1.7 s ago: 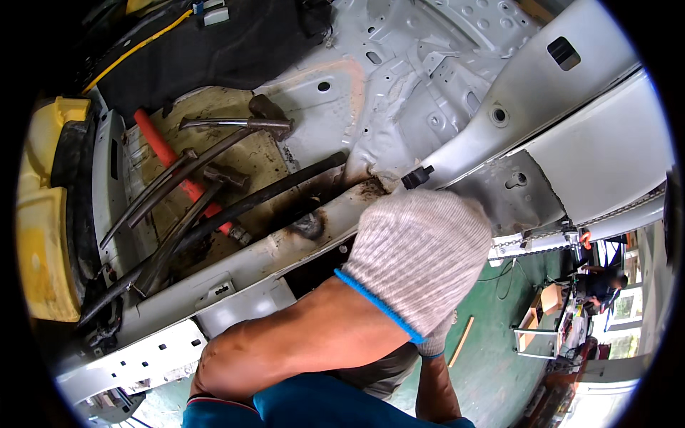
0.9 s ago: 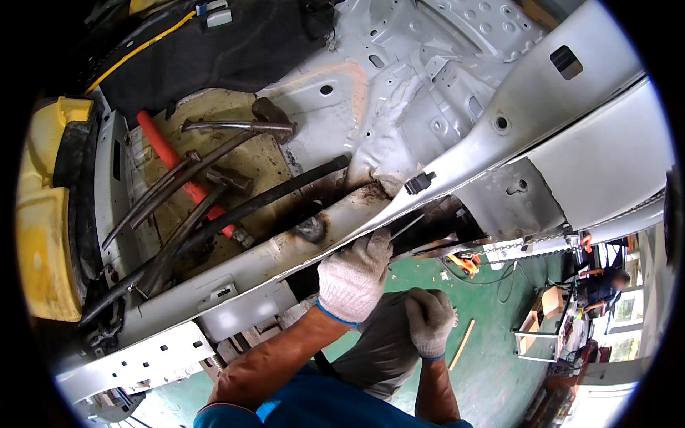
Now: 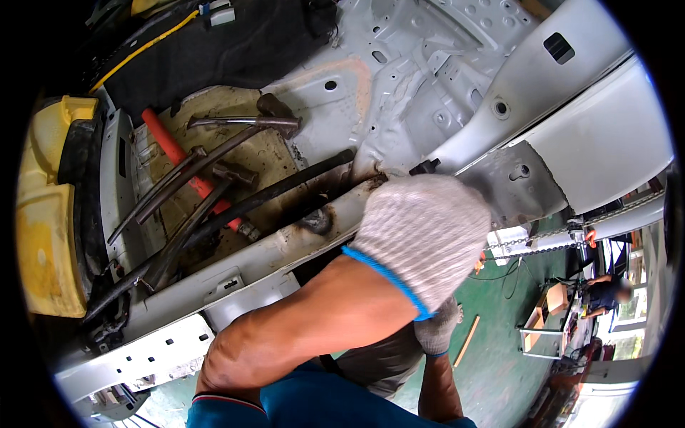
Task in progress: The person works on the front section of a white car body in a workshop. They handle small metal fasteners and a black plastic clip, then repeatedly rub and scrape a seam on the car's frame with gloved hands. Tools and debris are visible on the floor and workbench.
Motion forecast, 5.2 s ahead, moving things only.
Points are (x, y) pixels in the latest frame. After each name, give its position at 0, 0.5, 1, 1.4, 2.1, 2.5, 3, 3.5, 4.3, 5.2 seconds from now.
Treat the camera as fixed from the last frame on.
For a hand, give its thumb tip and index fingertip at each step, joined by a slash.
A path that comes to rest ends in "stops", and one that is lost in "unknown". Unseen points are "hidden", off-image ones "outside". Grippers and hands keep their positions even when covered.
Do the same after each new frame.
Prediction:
hammer with thin steel shaft: (421, 223) (426, 225) hidden hidden hidden (421, 225) (414, 218) (434, 239) hidden (392, 223)
left hand: (452, 233)/(450, 221) (388, 246)/(388, 232) (397, 242)/(398, 224) (427, 234)/(426, 221) (454, 218)/(444, 212) (388, 247)/(388, 235) (389, 240)/(390, 223) (398, 261)/(410, 226) (445, 240)/(454, 215) (364, 236)/(374, 220)

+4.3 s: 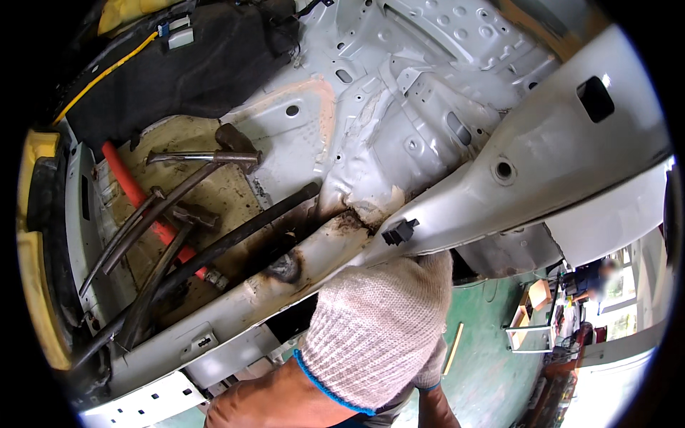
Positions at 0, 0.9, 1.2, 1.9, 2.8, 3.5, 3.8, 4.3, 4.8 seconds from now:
hammer with thin steel shaft: hidden (366, 262) (355, 263) hidden hidden hidden (400, 282) (391, 272) (393, 267)
left hand: (426, 294)/(435, 268) (338, 279)/(348, 262) (342, 276)/(346, 263) (395, 278)/(404, 256) (444, 267)/(441, 263) (388, 291)/(395, 275) (359, 292)/(361, 269) (369, 293)/(367, 278) (402, 281)/(404, 272)

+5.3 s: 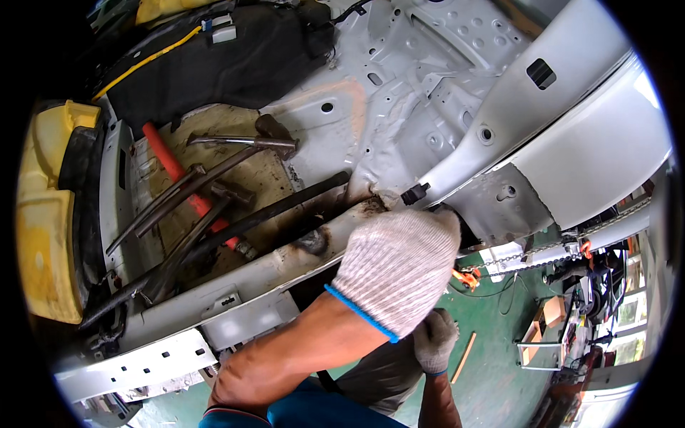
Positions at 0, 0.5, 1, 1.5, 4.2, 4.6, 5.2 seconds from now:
hammer with thin steel shaft: (412, 242) (414, 241) (418, 228) (411, 226) (406, 240) hidden hidden
left hand: (441, 246)/(434, 243) (382, 264)/(385, 246) (394, 246)/(391, 241) (386, 241)/(383, 232) (385, 262)/(388, 240) (396, 258)/(406, 238) (453, 242)/(454, 230)
right hand: (418, 319)/(420, 313) (420, 314)/(423, 307) (409, 305)/(413, 295) (398, 305)/(403, 294) (412, 312)/(414, 307) stops

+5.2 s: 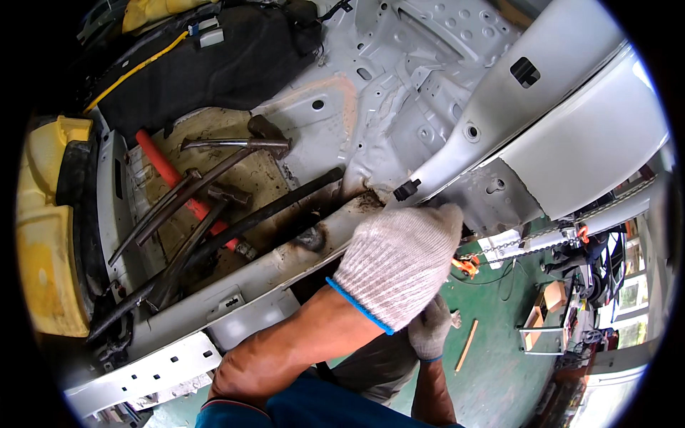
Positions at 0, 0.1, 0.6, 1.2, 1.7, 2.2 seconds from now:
left hand: (446, 234)/(446, 222) (436, 243)/(439, 225) (433, 236)/(438, 219) (375, 264)/(380, 243) (379, 260)/(382, 239) (408, 248)/(419, 225)

